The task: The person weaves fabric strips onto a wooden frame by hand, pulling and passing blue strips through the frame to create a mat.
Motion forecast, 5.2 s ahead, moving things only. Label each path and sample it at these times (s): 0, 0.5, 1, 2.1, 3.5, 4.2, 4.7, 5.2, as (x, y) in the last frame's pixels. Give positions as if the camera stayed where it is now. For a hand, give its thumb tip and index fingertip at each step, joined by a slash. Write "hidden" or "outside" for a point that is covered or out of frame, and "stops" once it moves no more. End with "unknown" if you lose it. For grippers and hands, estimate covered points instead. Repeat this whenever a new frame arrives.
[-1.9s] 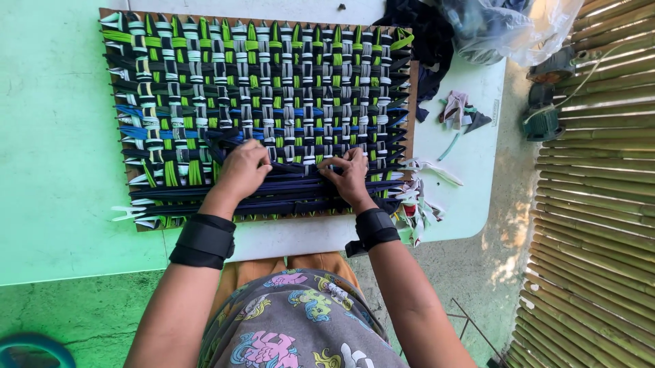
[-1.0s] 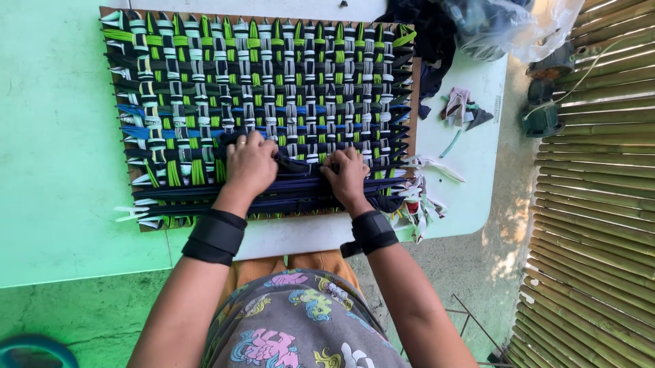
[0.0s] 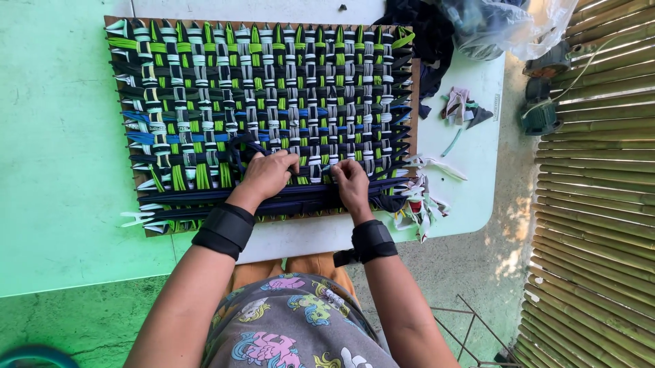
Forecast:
navy blue fabric strip: (278, 162) (275, 171) (262, 166) (229, 172) (328, 164) (300, 169) stops
left hand: (287, 173)/(294, 170) (259, 178)/(259, 165) (231, 171)/(220, 162) (145, 176)/(141, 174) (302, 174)/(286, 170) (301, 177)/(295, 171) stops
right hand: (331, 171)/(336, 171) (332, 174)/(340, 168) (332, 173)/(340, 170) (327, 173)/(333, 162) (341, 156)/(341, 147) (309, 167)/(311, 169) (306, 165)/(305, 166) (310, 169)/(308, 163)

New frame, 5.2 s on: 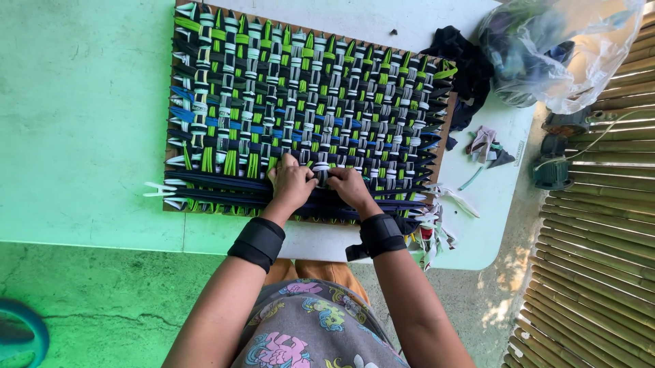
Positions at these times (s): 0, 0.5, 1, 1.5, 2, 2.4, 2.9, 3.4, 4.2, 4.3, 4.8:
navy blue fabric strip: (321, 179) (328, 177) (299, 170) (292, 175) (241, 160) (254, 165) (250, 164) (318, 176) (316, 181) (312, 176) (320, 176)
left hand: (317, 183)/(310, 179) (310, 172)/(307, 168) (269, 157)/(273, 156) (279, 160)/(275, 145) (152, 134)/(138, 125) (199, 143)/(193, 148) (171, 132)/(171, 137) (313, 172)/(309, 162) (314, 181)/(305, 173) (309, 170)/(301, 166) (317, 178)/(311, 166)
right hand: (329, 179)/(327, 173) (334, 181)/(340, 171) (348, 166)/(353, 172) (343, 167)/(349, 174) (336, 168)/(346, 175) (325, 176)/(340, 176) (327, 177)/(341, 176) (331, 180)/(334, 174) (324, 183)/(330, 180) (323, 188)/(327, 184) (325, 183)/(329, 181)

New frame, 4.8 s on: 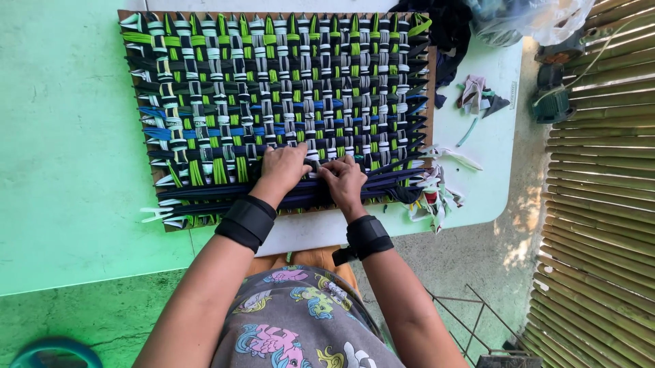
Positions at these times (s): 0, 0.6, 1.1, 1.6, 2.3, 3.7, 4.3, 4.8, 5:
navy blue fabric strip: (312, 166) (311, 168) (271, 162) (231, 168) (217, 173) (301, 166) (297, 172) stops
left hand: (310, 169)/(301, 157) (306, 169)/(297, 165) (247, 166)/(246, 148) (154, 171)/(150, 168) (179, 176)/(180, 170) (288, 166)/(282, 166) (297, 182)/(293, 173) (293, 176)/(285, 170) (292, 173)/(283, 171)
right hand: (319, 171)/(323, 168) (324, 172)/(329, 155) (331, 176)/(344, 163) (330, 174)/(344, 161) (252, 158)/(242, 147) (304, 168)/(303, 160) (303, 166)/(304, 167) stops

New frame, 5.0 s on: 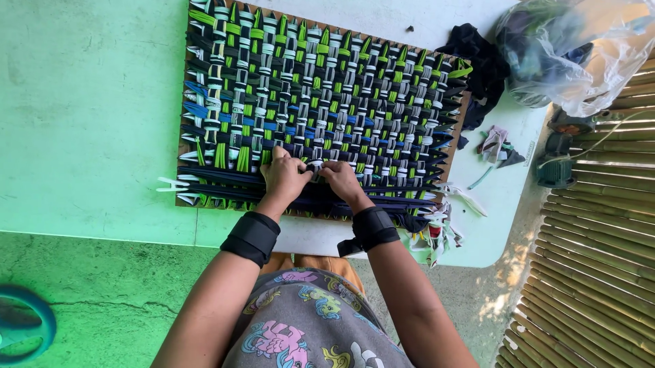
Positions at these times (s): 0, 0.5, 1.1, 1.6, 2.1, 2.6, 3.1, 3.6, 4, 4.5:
navy blue fabric strip: (314, 174) (290, 161) (262, 162) (261, 151) (305, 163) (309, 178) (319, 175) (314, 174) (281, 158) (262, 164)
left hand: (310, 175)/(302, 171) (258, 142)/(258, 140) (213, 141)/(207, 138) (187, 108)/(194, 113) (310, 158)/(308, 149) (305, 168)/(309, 163) (304, 167)/(308, 167) (304, 169)/(299, 163) (265, 159)/(271, 137) (217, 152)/(226, 148)
right hand: (321, 170)/(320, 171) (334, 167)/(337, 167) (321, 174)/(336, 174) (320, 173)/(337, 168) (316, 184)/(317, 179) (313, 180)/(319, 178) (324, 175)/(329, 170) (325, 178)/(339, 171) (324, 178)/(340, 177) (324, 180)/(340, 177)

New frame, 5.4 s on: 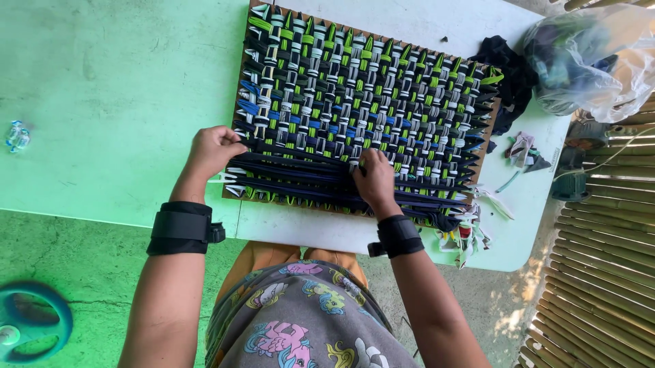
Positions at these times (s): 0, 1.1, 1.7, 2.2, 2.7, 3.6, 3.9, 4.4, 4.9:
navy blue fabric strip: (295, 159) (372, 168) (336, 167) (334, 170) (333, 164) (308, 162) (332, 165) (331, 170) (326, 168)
left hand: (244, 147)/(237, 143) (339, 172)/(324, 167) (333, 169)/(324, 165) (329, 173)/(325, 171) (321, 162)/(316, 160) (281, 143)/(277, 132) (328, 167)/(326, 154) (324, 167)/(321, 153) (321, 168)/(314, 158)
right hand: (356, 169)/(362, 160) (400, 160)/(391, 158) (342, 168)/(343, 171) (338, 166)/(340, 167) (342, 169)/(343, 159) (342, 175)/(354, 170) (339, 179)/(340, 176) (339, 174)/(344, 175) (331, 170)/(338, 172)

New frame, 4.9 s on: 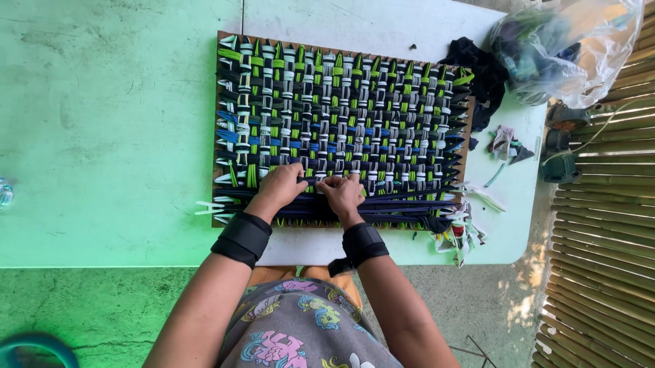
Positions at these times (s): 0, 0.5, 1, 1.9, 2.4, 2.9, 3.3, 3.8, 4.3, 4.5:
navy blue fabric strip: (311, 183) (294, 182) (268, 180) (275, 172) (303, 154) (332, 168) (310, 178) stops
left hand: (306, 184)/(298, 176) (279, 179)/(269, 163) (217, 173)/(217, 171) (241, 164)/(236, 166) (288, 162)/(289, 165) (305, 187)/(291, 182) (302, 186)/(294, 179) (305, 193)/(302, 185) (300, 184)/(295, 187) (304, 183)/(296, 181)
right hand: (317, 184)/(324, 184) (328, 187)/(340, 184) (329, 191)/(344, 182) (311, 176)/(310, 159) (311, 149)/(309, 145) (339, 165)/(337, 159) (309, 179)/(310, 172) (312, 180)/(314, 182) (309, 179)/(310, 179) (310, 179)/(311, 177)

